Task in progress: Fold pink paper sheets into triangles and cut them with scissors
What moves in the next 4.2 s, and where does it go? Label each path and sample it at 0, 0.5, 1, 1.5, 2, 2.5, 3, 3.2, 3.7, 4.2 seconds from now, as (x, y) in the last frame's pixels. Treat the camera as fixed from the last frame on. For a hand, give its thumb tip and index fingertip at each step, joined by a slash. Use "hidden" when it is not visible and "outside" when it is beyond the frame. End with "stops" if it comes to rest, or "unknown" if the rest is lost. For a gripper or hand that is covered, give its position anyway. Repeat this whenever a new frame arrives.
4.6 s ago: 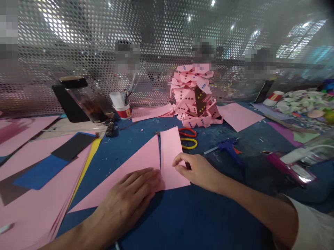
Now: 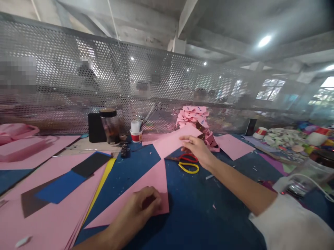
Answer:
rectangular pink paper strip: (176, 140) (167, 139) (160, 138) stops
pink paper folded into a triangle: (142, 194) (142, 194) (142, 194) (142, 194) (146, 193) (156, 214) (157, 221) (154, 221) (162, 181) (163, 172)
left hand: (163, 197)/(159, 208) (160, 200)/(159, 209) (160, 200)/(163, 205) (164, 211)/(167, 190) (156, 204)/(165, 201) (154, 229)/(173, 226) (149, 204)/(162, 200) (146, 188)/(148, 184) (145, 170)/(142, 157) (139, 162)/(132, 151)

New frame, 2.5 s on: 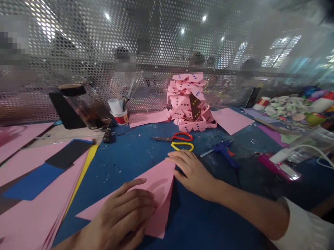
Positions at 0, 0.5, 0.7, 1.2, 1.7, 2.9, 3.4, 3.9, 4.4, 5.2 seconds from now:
pink paper folded into a triangle: (146, 198) (147, 204) (146, 202) (152, 164) (152, 155) (156, 166) (158, 165) (159, 163) (160, 166) (156, 167)
left hand: (139, 219)/(158, 215) (130, 197)/(143, 192) (125, 180)/(128, 174) (124, 158)/(121, 143) (119, 149)/(110, 136) (112, 148)/(110, 141) (112, 147)/(111, 143) (109, 146)/(110, 144) (111, 148)/(112, 143) (115, 149)/(116, 146)
right hand: (176, 168)/(165, 160) (182, 164)/(171, 161) (181, 162)/(175, 162) (185, 146)/(184, 148) (189, 143)/(187, 145) (188, 144)/(185, 144) (189, 143)/(187, 145) (190, 143)/(187, 144) (190, 142)/(187, 141) (190, 147)/(186, 144)

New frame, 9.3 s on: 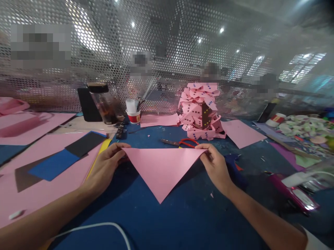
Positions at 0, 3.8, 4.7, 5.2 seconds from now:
pink paper folded into a triangle: (162, 167) (154, 170) (151, 174) (150, 176)
right hand: (201, 152)/(197, 149) (202, 152)/(195, 149) (194, 155)/(192, 148) (196, 158)/(191, 148)

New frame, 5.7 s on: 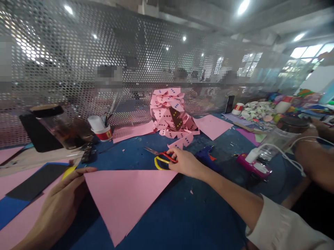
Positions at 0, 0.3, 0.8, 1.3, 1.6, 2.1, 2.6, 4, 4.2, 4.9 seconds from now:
pink paper folded into a triangle: (125, 197) (127, 193) (125, 190) (125, 190) (123, 189) (124, 189) (126, 191) (128, 193) (128, 193) (123, 188)
scissors with red and yellow handles: (161, 158) (158, 152) (177, 146) (172, 151) (171, 152) (169, 155) (170, 156) (170, 158) (170, 158) (175, 150)
left hand: (97, 176)/(95, 170) (94, 178)/(93, 170) (87, 175)/(92, 171) (94, 170)/(95, 166) (88, 169)/(90, 164) (85, 168)/(91, 165) (93, 167)/(94, 163) (90, 167)/(90, 172) (89, 167)/(90, 173) (97, 169)/(91, 155)
right hand: (171, 165)/(168, 154) (168, 159)/(166, 148) (167, 159)/(169, 154) (166, 167)/(167, 157) (165, 167)/(166, 158) (165, 171)/(165, 160) (162, 171)/(165, 161) (163, 170)/(165, 163) (163, 171)/(165, 163) (167, 162)/(169, 157)

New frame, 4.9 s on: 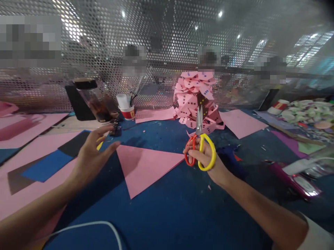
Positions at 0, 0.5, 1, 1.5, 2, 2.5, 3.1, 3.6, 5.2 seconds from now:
pink paper folded into a triangle: (144, 166) (151, 160) (145, 154) (142, 154) (146, 152) (150, 150) (148, 157) (147, 156) (147, 154)
left hand: (122, 143)/(118, 129) (145, 185)/(153, 162) (136, 167)/(137, 165) (134, 158)/(132, 163) (135, 160)/(131, 163) (135, 161)/(130, 163) (134, 161)/(131, 159) (130, 152)/(127, 145) (141, 156)/(148, 159)

